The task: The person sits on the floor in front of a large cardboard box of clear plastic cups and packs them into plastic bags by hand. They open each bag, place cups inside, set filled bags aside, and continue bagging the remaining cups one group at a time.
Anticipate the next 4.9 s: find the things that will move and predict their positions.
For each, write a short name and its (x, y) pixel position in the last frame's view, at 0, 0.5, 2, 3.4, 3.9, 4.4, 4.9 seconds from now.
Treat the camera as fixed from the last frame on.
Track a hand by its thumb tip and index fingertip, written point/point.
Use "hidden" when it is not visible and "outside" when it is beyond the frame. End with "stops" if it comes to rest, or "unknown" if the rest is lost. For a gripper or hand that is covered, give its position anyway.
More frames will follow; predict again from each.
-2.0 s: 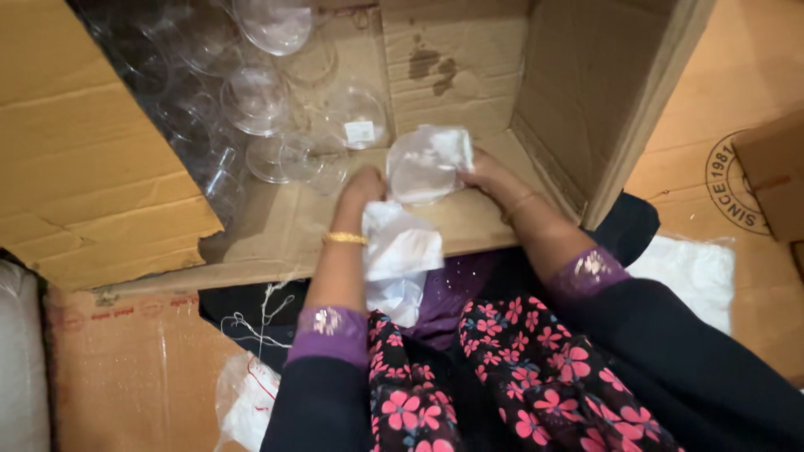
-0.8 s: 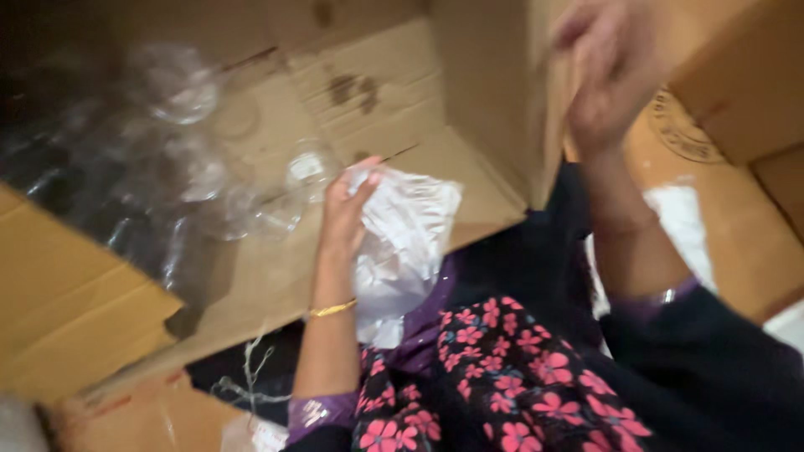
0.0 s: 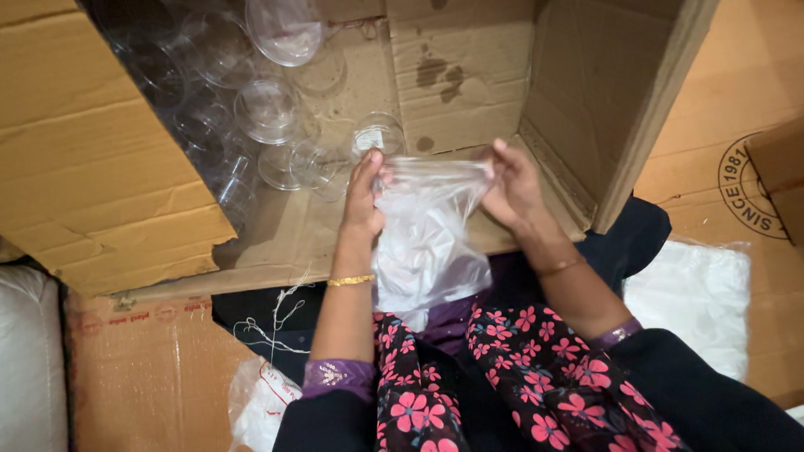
clear plastic cup: (377, 138) (377, 138) (433, 184) hidden hidden hidden hidden
thin clear plastic bag: (430, 226) (405, 181) (432, 203) hidden hidden hidden hidden
thin clear plastic bag: hidden hidden hidden (468, 229) (461, 232) (455, 236) (374, 209)
left hand: (381, 158)/(384, 160) (358, 146)/(354, 142) (402, 177)/(400, 180) (465, 162)/(459, 130) (459, 168)/(460, 138) (410, 163)/(416, 168) (333, 172)/(327, 182)
right hand: (495, 144)/(489, 157) (409, 119)/(408, 119) (451, 170)/(447, 167) unknown

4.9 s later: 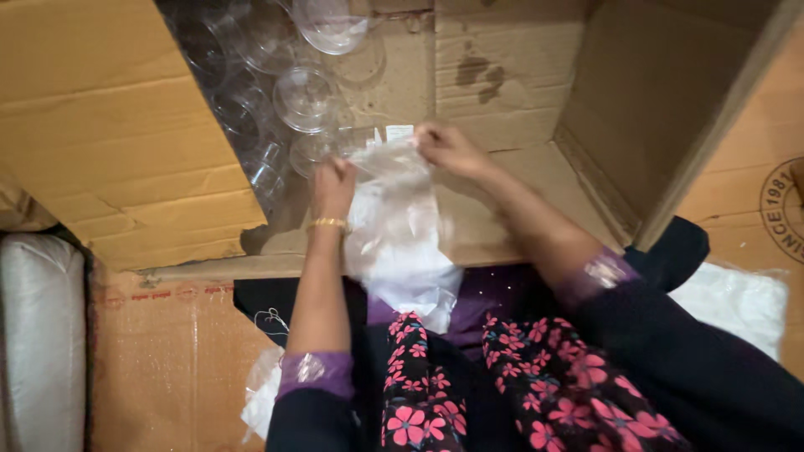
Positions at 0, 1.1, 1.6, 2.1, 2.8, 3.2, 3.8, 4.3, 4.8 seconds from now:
clear plastic cup: (358, 147) (483, 149) (682, 282) hidden hidden hidden hidden hidden hidden
clear plastic cup: (315, 152) (315, 152) (315, 152) (315, 152) (315, 152) (315, 152) (417, 164) (475, 170) (468, 204)
thin clear plastic bag: (396, 201) (485, 135) (681, 248) hidden hidden hidden hidden hidden hidden
thin clear plastic bag: hidden hidden (545, 194) (526, 198) (500, 203) (437, 233) (396, 193) (462, 175) (466, 195)
left hand: (356, 161)/(350, 171) (424, 146)/(427, 132) (535, 141)/(542, 120) (501, 118)/(517, 104) (449, 167)/(454, 166) (373, 230)/(369, 238) (347, 158)/(345, 157) (404, 161)/(409, 168) (421, 136)/(424, 132)
right hand: (411, 144)/(407, 143) (460, 153)/(449, 145) (695, 215)/(673, 218) (789, 42)/outside (552, 161)/(536, 182) (499, 189)/(481, 201) (398, 149)/(390, 129) (444, 155)/(439, 153) (465, 140)/(448, 153)

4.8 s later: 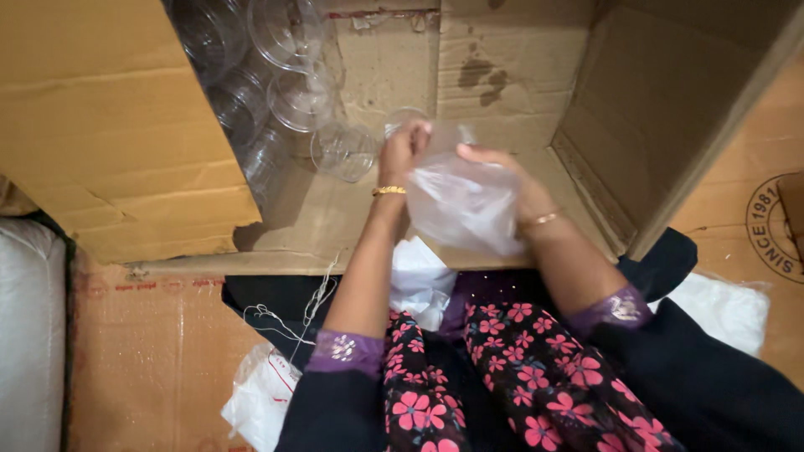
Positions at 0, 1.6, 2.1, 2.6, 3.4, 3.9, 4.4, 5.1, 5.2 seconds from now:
clear plastic cup: hidden (195, 231) (253, 234) (258, 238) (258, 238) (276, 254) (318, 248) (301, 213) (301, 213)
clear plastic cup: hidden hidden hidden hidden hidden (431, 173) (512, 150) stops
clear plastic cup: hidden hidden hidden (203, 179) (202, 186) (210, 191) (191, 164) stops
clear plastic cup: hidden hidden hidden (156, 33) (156, 33) (157, 45) (171, 93) stops
clear plastic cup: hidden hidden hidden hidden hidden (213, 101) (234, 71) (232, 79) (232, 79)
clear plastic cup: hidden hidden hidden hidden hidden hidden (316, 121) (268, 124) (268, 124)
clear plastic cup: hidden hidden hidden hidden hidden (322, 14) (364, 53) (346, 53) (346, 53)
clear plastic cup: hidden hidden hidden hidden hidden hidden (457, 125) (467, 107) (467, 107)
clear plastic cup: hidden hidden hidden (323, 208) (323, 208) (326, 212) (354, 198) (335, 190) (335, 190)
stack of white plastic bags: (421, 279) (421, 279) (421, 279) (421, 279) (421, 279) (421, 279) (421, 279) (398, 278) (401, 270)
left hand: (419, 134)/(422, 130) (106, 163)/(166, 159) (238, 153)/(254, 143) (147, 94)/(150, 106) (207, 145)/(192, 124) (185, 183)/(202, 157) (245, 156)/(241, 131) (212, 142)/(202, 117) (268, 157)/(280, 146)

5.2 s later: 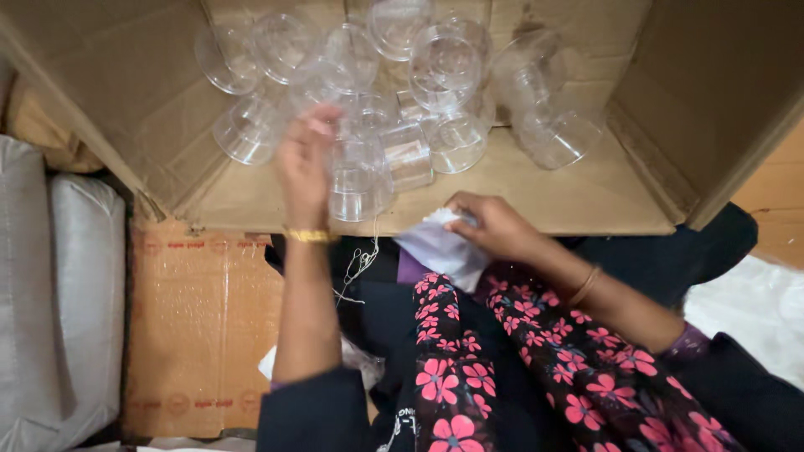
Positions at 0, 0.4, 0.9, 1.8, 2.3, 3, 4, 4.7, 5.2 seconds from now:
clear plastic cup: (356, 186) (356, 186) (356, 186) (356, 186) (423, 193) (501, 201) hidden hidden hidden
thin clear plastic bag: hidden hidden hidden (445, 221) (350, 191) (500, 201) hidden hidden hidden
thin clear plastic bag: hidden hidden hidden hidden hidden hidden hidden (490, 191) (447, 205)
stack of white plastic bags: (445, 247) (458, 210) (479, 203) (392, 266) (352, 269) (397, 263) (455, 225) (456, 242) (374, 237)
left hand: (320, 127)/(331, 116) (427, 201)/(426, 188) (456, 146)/(458, 139) (386, 213)/(373, 223) (342, 193)/(334, 188) (438, 184)/(438, 172) (459, 133)/(477, 146) (458, 167)/(464, 166) (404, 156)/(392, 149)
right hand: (447, 231)/(446, 216) (468, 195)/(463, 188) (501, 149)/(499, 149) (518, 161)/(503, 168) (429, 192)/(409, 166) (499, 160)/(464, 179) (786, 50)/outside (525, 160)/(517, 173) (496, 156)/(494, 156)

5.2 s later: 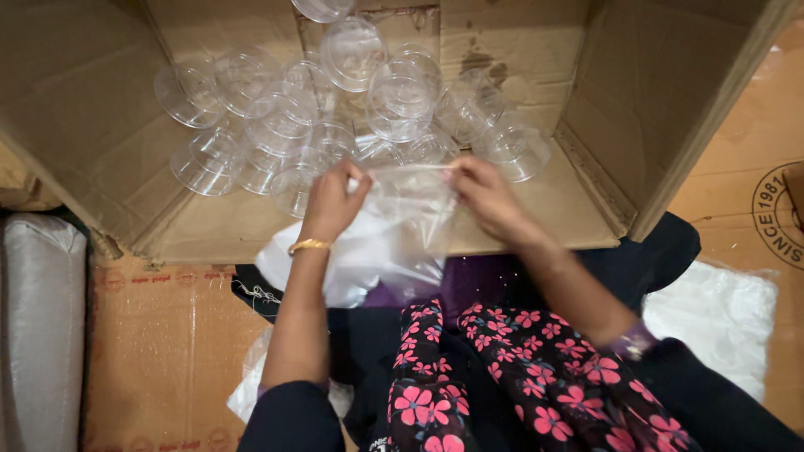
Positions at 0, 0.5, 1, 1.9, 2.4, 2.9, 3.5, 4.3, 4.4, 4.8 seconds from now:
clear plastic cup: (402, 100) (450, 175) (446, 186) hidden hidden hidden hidden hidden hidden hidden
clear plastic cup: (515, 148) (515, 148) (515, 148) (515, 148) (515, 148) (515, 148) (500, 167) (488, 183) (512, 219) (776, 202)
thin clear plastic bag: (408, 226) (448, 151) (448, 162) hidden hidden hidden hidden hidden hidden hidden
thin clear plastic bag: hidden hidden hidden hidden hidden (472, 191) (518, 190) (486, 183) (509, 219) (774, 195)
stack of white plastic bags: (339, 261) (376, 260) (376, 260) (424, 232) (433, 229) (439, 237) (405, 226) (402, 243) (422, 241) (436, 230)
left hand: (365, 182)/(353, 176) (406, 190)/(407, 186) (404, 196)/(409, 197) (437, 159)/(444, 152) (441, 161)/(448, 150) (437, 154)/(443, 156) (468, 143)/(466, 147) (450, 170)/(449, 168) (473, 147)/(474, 143) (458, 160)/(463, 147)
right hand: (450, 179)/(448, 179) (487, 188)/(483, 165) (476, 181)/(463, 177) outside (460, 174)/(459, 166) (495, 162)/(482, 169) (540, 116)/(535, 117) (507, 156)/(491, 173) (507, 152)/(487, 179) outside/(798, 140)

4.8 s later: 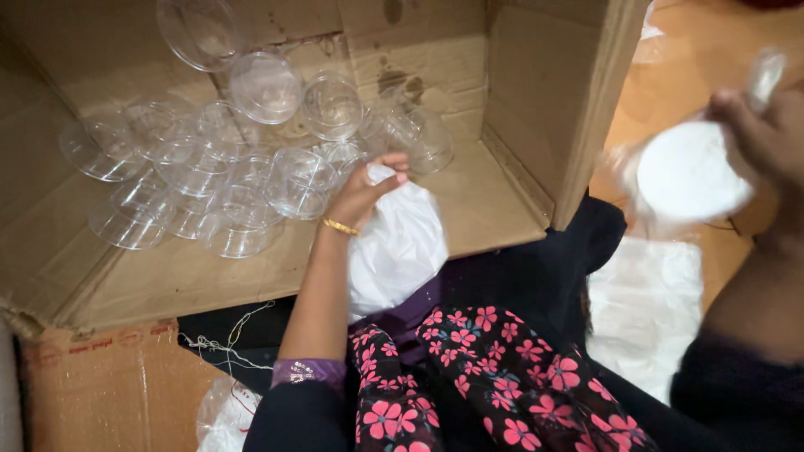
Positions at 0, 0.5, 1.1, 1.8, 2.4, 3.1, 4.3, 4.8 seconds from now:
clear plastic cup: (299, 182) (299, 182) (299, 182) (299, 182) (392, 197) (388, 188) hidden hidden
thin clear plastic bag: hidden hidden (414, 194) (374, 251) (406, 183) (416, 184) hidden hidden
stack of white plastic bags: (392, 245) (393, 242) (395, 247) (276, 293) (342, 273) (342, 273) (368, 241) (384, 238)
left hand: (401, 173)/(405, 160) (389, 162)/(403, 163) (392, 159)/(387, 161) (311, 205)/(299, 206) (353, 196)/(358, 193) (366, 171)/(362, 171) (367, 148)/(385, 164) (391, 163)/(391, 159)

